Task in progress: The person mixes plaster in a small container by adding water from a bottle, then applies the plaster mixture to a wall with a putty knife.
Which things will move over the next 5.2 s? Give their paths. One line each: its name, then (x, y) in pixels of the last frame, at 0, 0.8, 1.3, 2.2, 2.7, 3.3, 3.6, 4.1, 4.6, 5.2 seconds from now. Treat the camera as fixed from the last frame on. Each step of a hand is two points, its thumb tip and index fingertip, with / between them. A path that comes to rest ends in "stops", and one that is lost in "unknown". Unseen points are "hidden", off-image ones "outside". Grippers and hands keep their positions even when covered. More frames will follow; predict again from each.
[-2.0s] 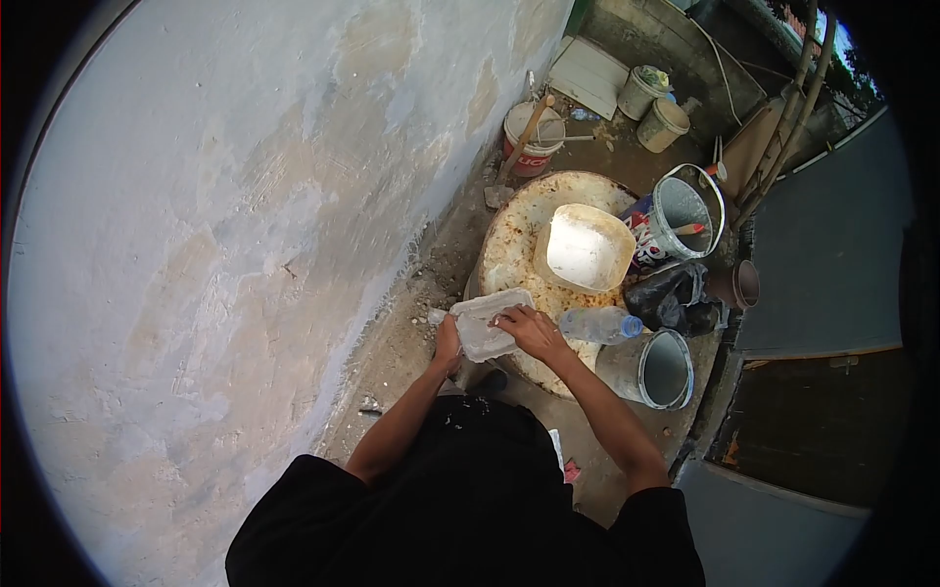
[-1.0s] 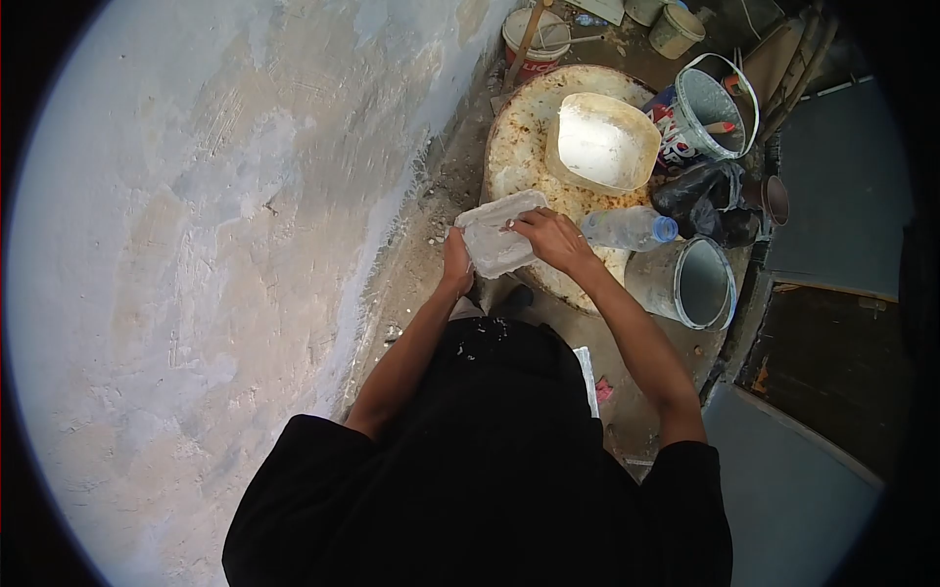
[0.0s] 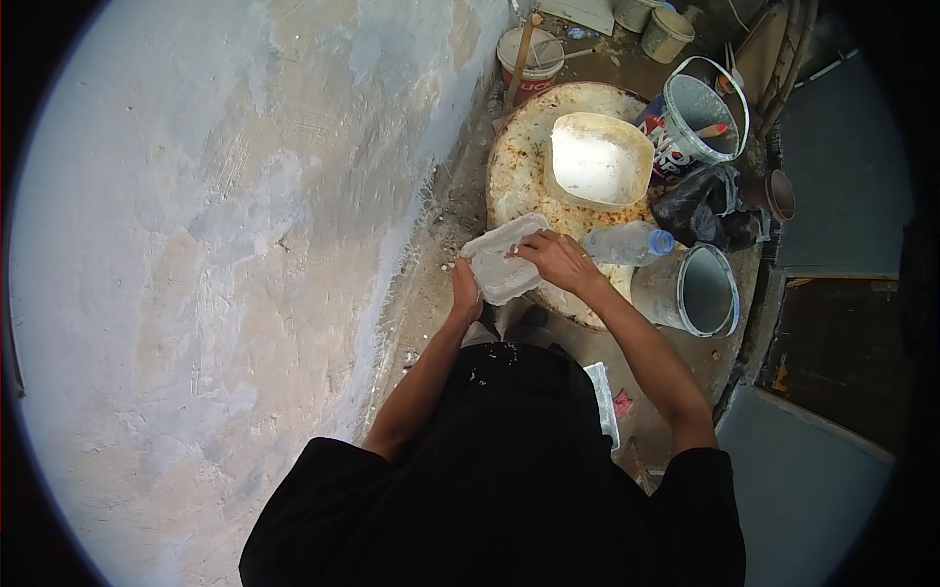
red-handled putty knife: (511, 252) (531, 237) (551, 259) (520, 262) (514, 271) (509, 265) stops
right hand: (533, 261)/(514, 255) (547, 243)/(537, 232) (552, 265)/(548, 248) (540, 272)/(524, 260) (540, 280)/(519, 269) (533, 270)/(515, 265) stops

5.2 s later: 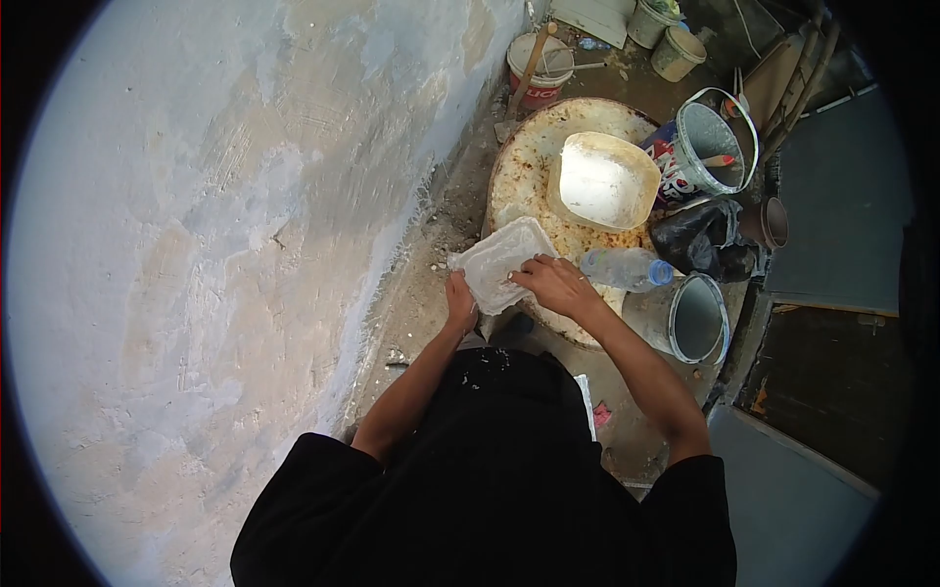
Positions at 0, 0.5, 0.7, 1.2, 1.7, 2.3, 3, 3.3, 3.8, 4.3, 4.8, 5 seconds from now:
red-handled putty knife: (510, 277) (510, 272) (499, 276) (495, 288) (508, 289) (508, 270) (511, 276) (508, 281) (502, 278) (512, 287) (512, 263) (502, 256)
right hand: (535, 284)/(516, 278) (534, 278)/(516, 272) (524, 280)/(507, 274) (519, 287)/(505, 284) (530, 289)/(516, 286) (530, 271)/(516, 269) (533, 277)/(518, 275) (533, 282)/(517, 281) (527, 280)/(508, 277) (535, 290)/(519, 286) (534, 269)/(516, 264) (526, 264)/(509, 257)

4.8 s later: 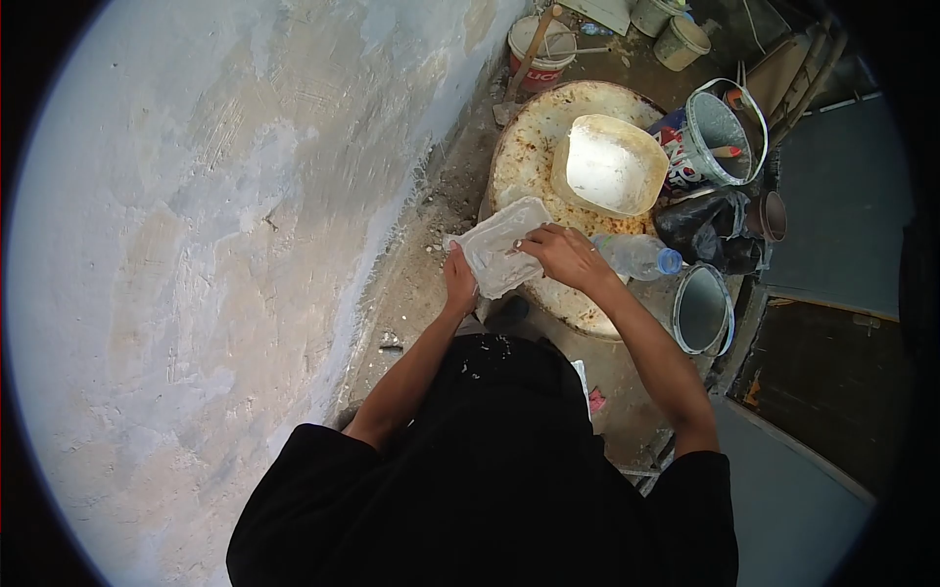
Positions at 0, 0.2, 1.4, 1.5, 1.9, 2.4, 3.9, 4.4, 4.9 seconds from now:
red-handled putty knife: (515, 247) (505, 239) (509, 265) (514, 272) (512, 269) (518, 264) (517, 249) (508, 237) (499, 247)
right hand: (539, 253)/(520, 247) (530, 247)/(512, 240) (524, 266)/(511, 266) (529, 272)/(518, 272) (530, 271)/(518, 268) (541, 261)/(527, 260) (541, 254)/(521, 250) (533, 248)/(514, 240) (523, 251)/(502, 249)

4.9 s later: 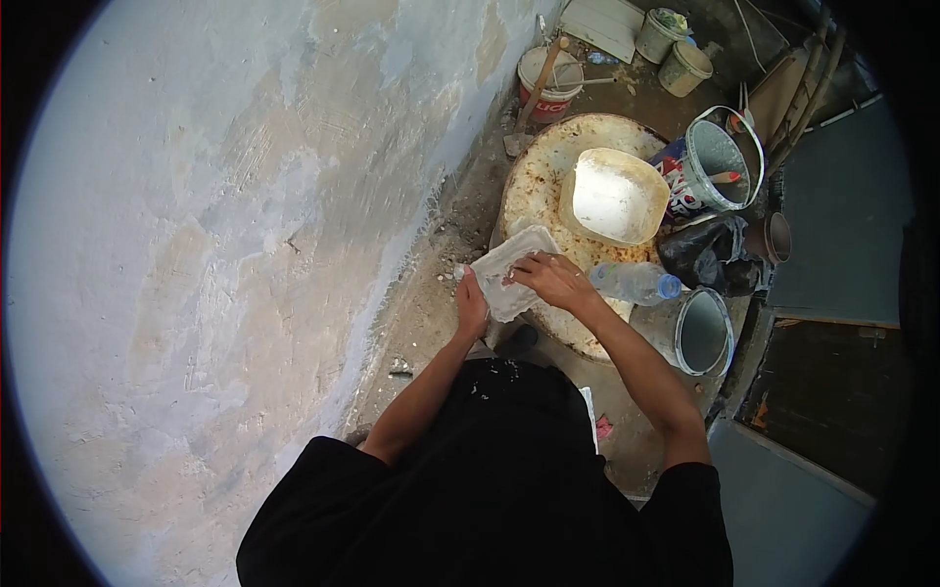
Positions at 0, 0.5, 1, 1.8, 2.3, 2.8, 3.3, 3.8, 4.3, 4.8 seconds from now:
small rectangular plaster container: (513, 270) (514, 270) (514, 273) (515, 273) (512, 276) (512, 285) (512, 273) (512, 273) (502, 277) (460, 279)
red-handled putty knife: (510, 276) (511, 288) (518, 277) (513, 281) (518, 267) (525, 257) (534, 296) (546, 311) (553, 271) (517, 284)
left hand: (466, 269)/(493, 270) (464, 270)/(491, 272) (468, 270)/(491, 272) (466, 270)/(491, 273) (467, 272)/(491, 273) (465, 271)/(494, 272) (457, 269)/(487, 269) (457, 268)/(486, 270) (466, 268)/(493, 261) (423, 274)/(457, 264)
right hand: (532, 279)/(512, 278) (531, 289)/(514, 286) (536, 281)/(521, 277) (535, 286)/(520, 281) (538, 275)/(522, 268) (547, 263)/(540, 252) (551, 304)/(535, 298) (576, 316)/(561, 316) (563, 277)/(563, 265) (533, 295)/(532, 281)

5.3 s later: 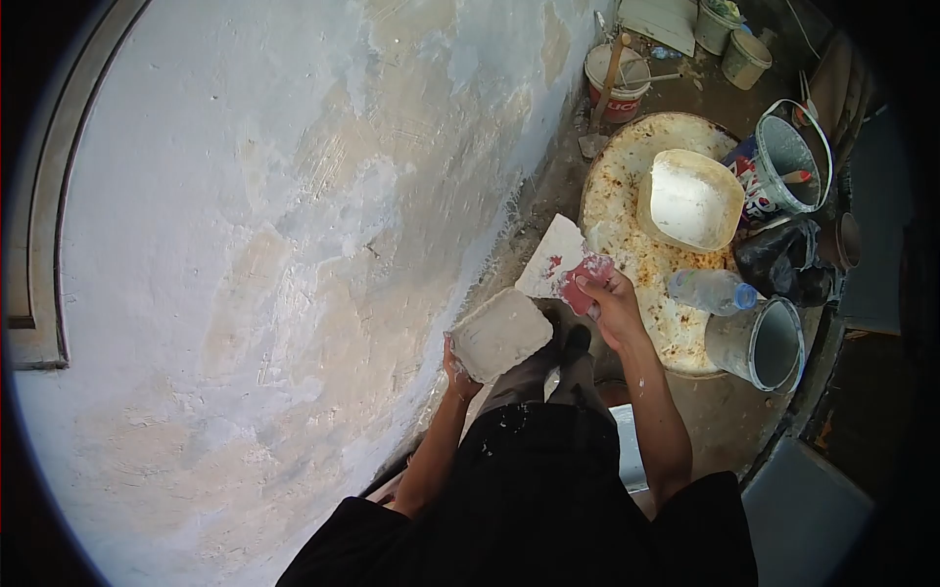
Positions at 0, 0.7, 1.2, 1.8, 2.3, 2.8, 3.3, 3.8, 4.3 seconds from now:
small rectangular plaster container: (499, 335) (433, 388) (415, 390) (422, 383) (417, 383) (415, 386) (421, 381) (417, 382) (431, 365)
red-handled putty knife: (566, 267) (419, 267) (372, 290) (403, 279) (378, 286) (390, 305) (401, 283) (379, 294) (424, 317)
left hand: (446, 334)/(481, 322) (389, 387)/(419, 379) (380, 379)/(409, 375) (383, 372)/(412, 368) (383, 369)/(413, 366) (386, 368)/(415, 365) (383, 368)/(413, 367) (385, 366)/(413, 363) (389, 353)/(420, 347)
right hand: (580, 279)/(579, 267) (418, 277)/(421, 279) (370, 305)/(371, 300) (412, 287)/(411, 282) (378, 293)/(378, 296) (397, 317)/(397, 313) (403, 292)/(401, 292) (383, 304)/(383, 305) (437, 329)/(437, 320)

